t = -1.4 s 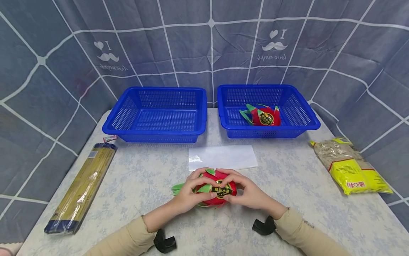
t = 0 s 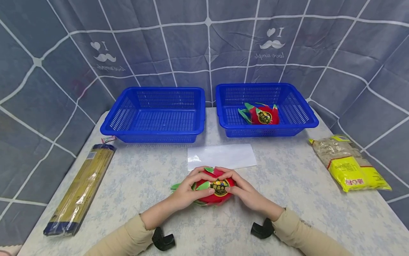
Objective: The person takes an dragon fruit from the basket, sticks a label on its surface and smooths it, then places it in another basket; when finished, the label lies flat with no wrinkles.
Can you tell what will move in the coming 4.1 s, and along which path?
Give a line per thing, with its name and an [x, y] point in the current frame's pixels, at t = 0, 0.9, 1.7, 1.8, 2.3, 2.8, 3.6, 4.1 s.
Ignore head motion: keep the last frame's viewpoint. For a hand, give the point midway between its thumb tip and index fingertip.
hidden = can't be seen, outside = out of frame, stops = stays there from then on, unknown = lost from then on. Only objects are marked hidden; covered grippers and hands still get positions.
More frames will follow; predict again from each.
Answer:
red dragon fruit with green tips: [208, 187] [208, 186] [208, 186] [208, 187] [208, 186] [208, 186] [211, 187] [240, 144]
left hand: [213, 188] [213, 185] [210, 188] [210, 188] [211, 187] [212, 187] [208, 180] [207, 144]
right hand: [220, 184] [218, 187] [223, 192] [222, 193] [218, 191] [217, 191] [223, 191] [257, 144]

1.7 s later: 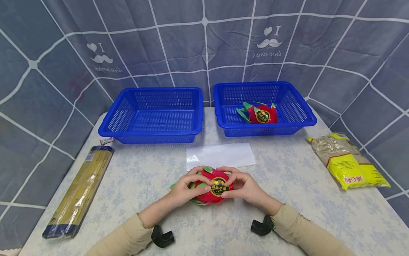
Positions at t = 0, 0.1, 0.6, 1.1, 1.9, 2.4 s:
red dragon fruit with green tips: [207, 186] [207, 187] [207, 186] [207, 186] [210, 187] [238, 143]
left hand: [209, 188] [209, 189] [210, 187] [211, 187] [207, 180] [205, 144]
right hand: [222, 192] [221, 193] [216, 191] [216, 191] [221, 191] [255, 143]

